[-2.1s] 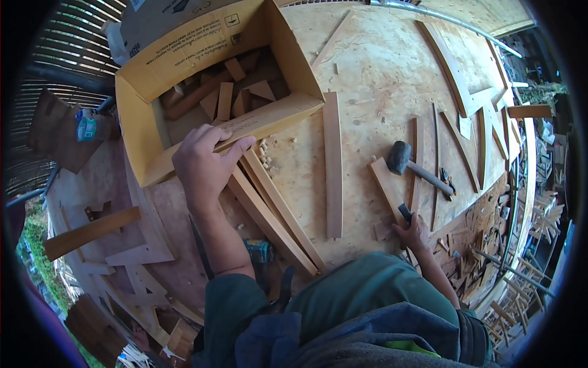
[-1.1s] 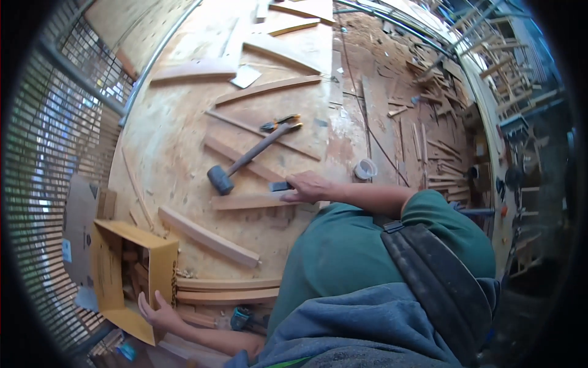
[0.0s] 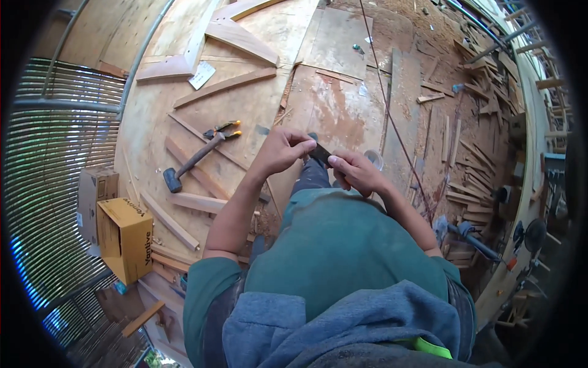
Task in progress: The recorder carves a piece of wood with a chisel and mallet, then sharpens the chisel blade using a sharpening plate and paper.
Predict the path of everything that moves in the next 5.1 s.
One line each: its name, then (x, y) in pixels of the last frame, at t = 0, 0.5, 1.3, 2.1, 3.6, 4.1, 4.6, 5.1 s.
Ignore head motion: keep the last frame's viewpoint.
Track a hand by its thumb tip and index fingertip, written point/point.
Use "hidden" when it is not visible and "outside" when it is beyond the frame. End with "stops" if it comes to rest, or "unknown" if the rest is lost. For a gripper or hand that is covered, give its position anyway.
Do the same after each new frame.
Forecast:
orange-handled chisel: (325, 158) (334, 104) (290, 87) (277, 110) (278, 110) (274, 111) (260, 107) (273, 111)
black sandpaper square with white backing: (201, 75) (204, 80) (265, 100) (264, 110) stops
left hand: (313, 144)/(313, 147) (210, 88)/(199, 84) (254, 108)/(246, 108) (265, 122)/(249, 112) (274, 122)/(242, 110) stops
right hand: (330, 161)/(332, 175) (338, 108)/(333, 103) (315, 93)/(295, 83) (300, 113)/(282, 108) (294, 116)/(280, 110) (290, 116)/(275, 109) (285, 114)/(269, 107) (295, 118)/(277, 111)

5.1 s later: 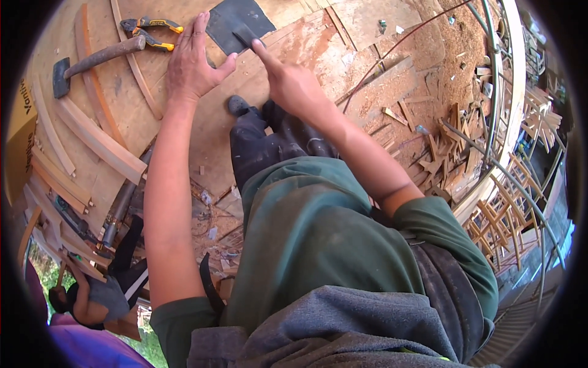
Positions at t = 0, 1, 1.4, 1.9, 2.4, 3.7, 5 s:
orange-handled chisel: (248, 39) (237, 18) (246, 34) (234, 17) (256, 36) (299, 126) (241, 47)
left hand: (232, 54)/(204, 12) (232, 49)/(205, 8) (232, 52)/(206, 12) (232, 52)/(207, 12) (234, 52)/(207, 12) (269, 74)/(272, 89) (224, 59)/(208, 21)
right hand: (268, 71)/(253, 43) (262, 48)/(245, 20) (270, 63)/(251, 35) (262, 51)/(247, 24) (275, 68)/(262, 44) (299, 149)/(287, 108) (258, 74)/(243, 51)

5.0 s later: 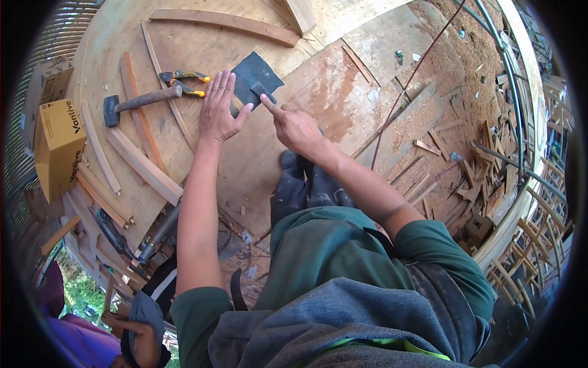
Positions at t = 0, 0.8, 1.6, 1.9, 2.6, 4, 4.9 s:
orange-handled chisel: (260, 92) (255, 84) (255, 90) (256, 85) (248, 72) (265, 90) (262, 90)
left hand: (248, 103)/(230, 72) (250, 101)/(227, 64) (250, 102)/(219, 62) (250, 101)/(221, 61) (251, 99)/(226, 63) (251, 97)/(231, 64) (249, 97)/(230, 65)
right hand: (277, 114)/(262, 95) (276, 101)/(261, 85) (269, 110)/(256, 91) (271, 107)/(257, 88) (273, 102)/(257, 83) (276, 108)/(268, 90) (276, 108)/(265, 90)

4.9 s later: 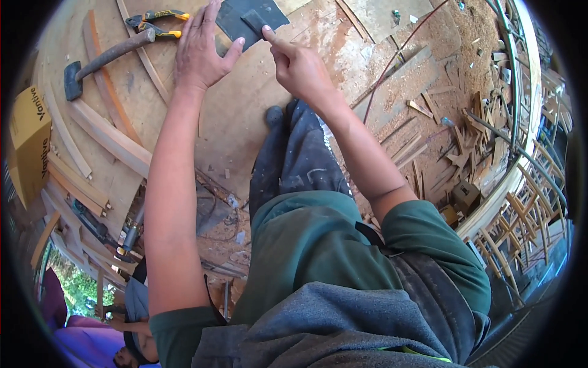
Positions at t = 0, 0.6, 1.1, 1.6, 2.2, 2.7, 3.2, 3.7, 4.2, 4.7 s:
orange-handled chisel: (259, 26) (254, 18) (257, 23) (260, 22) (244, 7) (275, 55) (330, 90) (335, 69) (238, 58) (200, 54)
black sandpaper square with white backing: (249, 17) (240, 21) (244, 15) (243, 16) (239, 11) (242, 7) (243, 8) (241, 9) outside (254, 12)
left hand: (241, 35)/outside (231, 32)/outside (238, 31)/outside (238, 30)/outside (235, 28)/outside (234, 29)/outside (231, 35)/outside (229, 38)/(203, 1) (229, 71)/(244, 55) (201, 65)/(212, 63)
right hand: (276, 48)/(263, 26) (272, 41)/(260, 23) (277, 44)/(263, 26) (276, 43)/(263, 22) (272, 33)/(256, 12) (297, 73)/(282, 50) (340, 70)/(283, 81) (336, 44)/(294, 79) (250, 32)/(231, 49) (264, 22)/(293, 9)

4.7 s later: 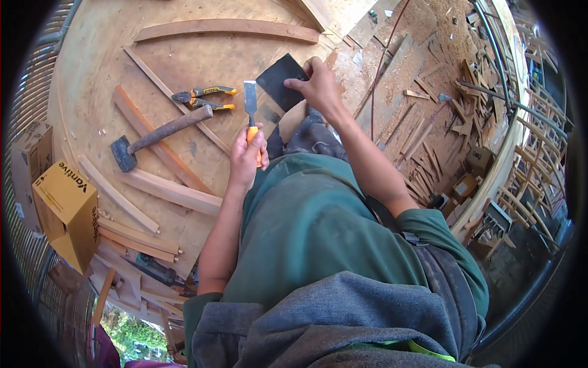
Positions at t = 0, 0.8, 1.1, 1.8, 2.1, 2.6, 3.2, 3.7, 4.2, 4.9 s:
orange-handled chisel: (252, 121) (274, 108) (272, 109) (275, 109) (274, 108) (272, 106) stops
black sandpaper square with white backing: (284, 82) (309, 101) (335, 99) (308, 106) (306, 103) (302, 105) (310, 93) (311, 90) (306, 102) (315, 89)
left hand: (258, 132)/(262, 127) (271, 115)/(280, 119) (275, 115)/(279, 121) (280, 115)/(279, 124) (277, 111)/(274, 127) (276, 109)/(272, 127) (276, 110)/(271, 127) (278, 122)/(272, 126) stops
right hand: (290, 85)/(309, 70) (305, 117)/(289, 98) (335, 110)/(332, 91) (311, 119)/(290, 97) (301, 115)/(292, 88) (301, 116)/(284, 90) (301, 110)/(286, 84) (303, 110)/(283, 85) (294, 115)/(284, 87) (297, 107)/(286, 83)

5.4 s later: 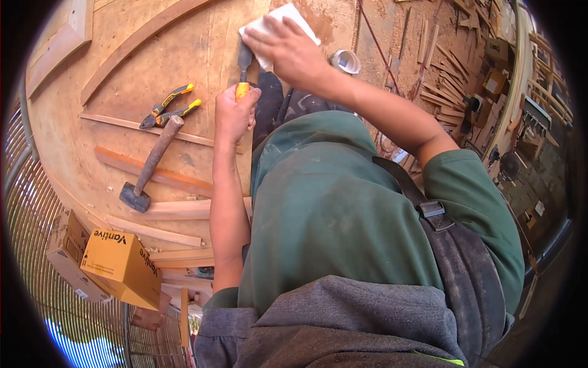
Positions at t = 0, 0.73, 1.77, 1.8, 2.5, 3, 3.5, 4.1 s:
orange-handled chisel: (242, 78) (243, 80) (234, 74) (235, 73) stops
black sandpaper square with white backing: (279, 35) (272, 48) (270, 20) (271, 19) (269, 37) (256, 31) (262, 13) (253, 28)
right hand: (273, 58)/(245, 39) (268, 68)/(241, 58) (280, 37)/(246, 29) (280, 36)/(246, 28) (273, 40)/(239, 43) (272, 40)/(236, 48) (266, 32)/(238, 36) (270, 40)/(239, 44)

